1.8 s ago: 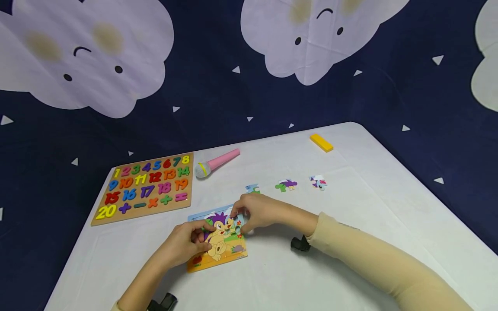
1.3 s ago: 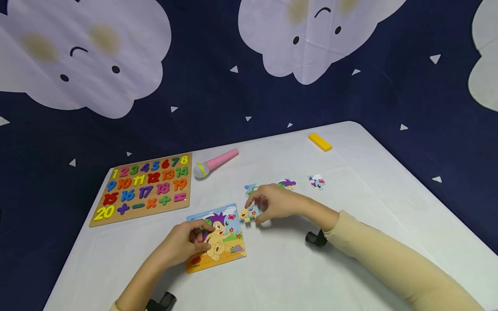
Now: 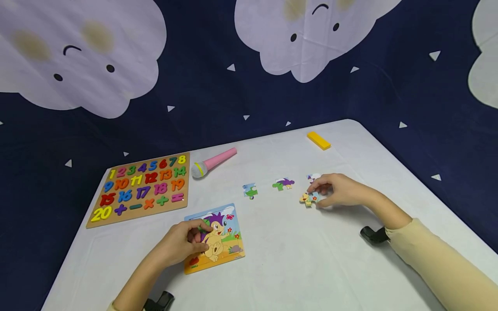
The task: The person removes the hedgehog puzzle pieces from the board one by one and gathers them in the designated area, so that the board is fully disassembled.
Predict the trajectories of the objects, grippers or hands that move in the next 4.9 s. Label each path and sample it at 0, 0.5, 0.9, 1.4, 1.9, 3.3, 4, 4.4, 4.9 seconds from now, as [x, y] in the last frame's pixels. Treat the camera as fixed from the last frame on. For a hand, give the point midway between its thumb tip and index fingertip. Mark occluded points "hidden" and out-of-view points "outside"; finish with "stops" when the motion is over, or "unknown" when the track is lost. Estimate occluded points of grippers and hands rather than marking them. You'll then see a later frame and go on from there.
puzzle piece with hedgehog snout and red flower: [310, 199] [321, 200] [325, 200] stops
right hand: [314, 200] [325, 200] [328, 200] [329, 202] [323, 197] [229, 228] [216, 232] stops

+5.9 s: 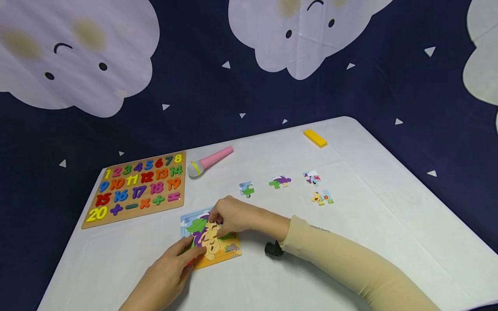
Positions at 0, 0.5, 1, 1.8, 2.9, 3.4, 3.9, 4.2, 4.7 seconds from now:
puzzle piece with hedgehog face and chest: [211, 231] [212, 229] [215, 225] [237, 215] [285, 205] stops
right hand: [213, 232] [215, 230] [218, 228] [242, 216] [291, 206] stops

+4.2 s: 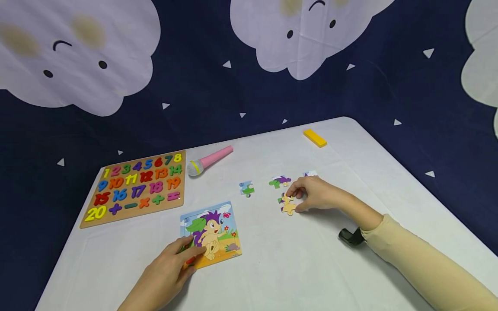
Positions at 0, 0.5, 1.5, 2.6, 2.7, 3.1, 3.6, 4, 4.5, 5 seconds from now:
left hand: [202, 262] [201, 265] [197, 258] [190, 244] stops
right hand: [293, 205] [291, 204] [291, 203] [227, 230] [224, 232] [211, 240] [207, 243] [202, 242] stops

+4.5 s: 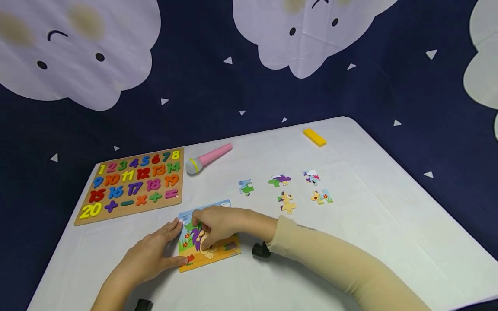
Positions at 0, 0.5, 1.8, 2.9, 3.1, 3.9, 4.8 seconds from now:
puzzle piece with purple spines and flowers: [192, 238] [193, 237] [197, 233] [235, 213] [243, 211] [253, 208] [252, 209]
right hand: [198, 240] [196, 240] [202, 235] [239, 215] [246, 213] [257, 210] [257, 212]

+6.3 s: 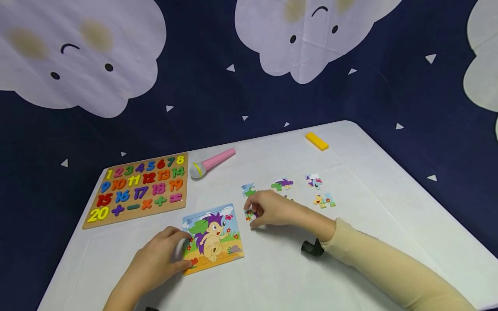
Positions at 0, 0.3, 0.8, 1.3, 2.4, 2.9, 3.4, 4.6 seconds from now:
left hand: [193, 254] [201, 256] [208, 258] stops
right hand: [249, 221] [241, 231] [231, 243] stops

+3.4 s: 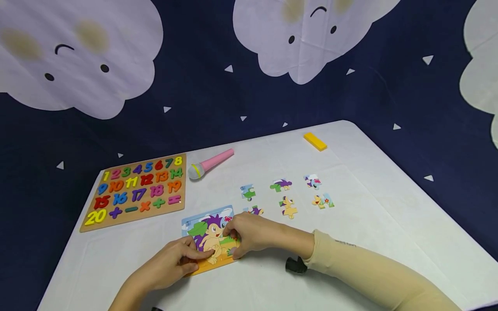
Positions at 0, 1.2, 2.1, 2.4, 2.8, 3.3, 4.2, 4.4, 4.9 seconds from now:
orange and green puzzle piece with gray rock: [229, 246] [228, 246] [240, 239] [249, 231] [270, 225] [301, 218] [332, 222] stops
right hand: [229, 249] [228, 247] [240, 238] [251, 231] [272, 224] [303, 216] [334, 223] stops

